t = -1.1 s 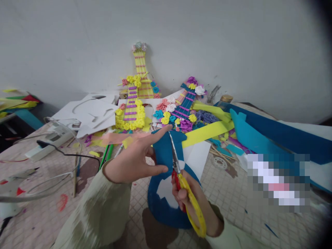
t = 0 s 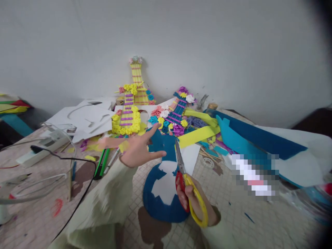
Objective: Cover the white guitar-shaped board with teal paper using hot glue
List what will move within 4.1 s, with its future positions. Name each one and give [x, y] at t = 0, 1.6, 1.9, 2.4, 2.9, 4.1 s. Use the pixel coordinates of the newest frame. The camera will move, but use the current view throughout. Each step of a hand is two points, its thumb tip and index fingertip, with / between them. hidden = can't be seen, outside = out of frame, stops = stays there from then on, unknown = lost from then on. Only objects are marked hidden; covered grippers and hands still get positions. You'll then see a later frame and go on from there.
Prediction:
scissors with yellow and red handles: [185, 181] [225, 199] [195, 199] stops
left hand: [166, 154]/[161, 123] [180, 163]/[164, 124] [183, 170]/[171, 129] [173, 162]/[164, 125] [167, 209]/[162, 141] [134, 157]/[151, 117]
right hand: [188, 184]/[179, 186] [224, 190]/[221, 179] [188, 178]/[179, 165] [194, 152]/[193, 161] [136, 147]/[141, 148] [173, 127]/[168, 130]

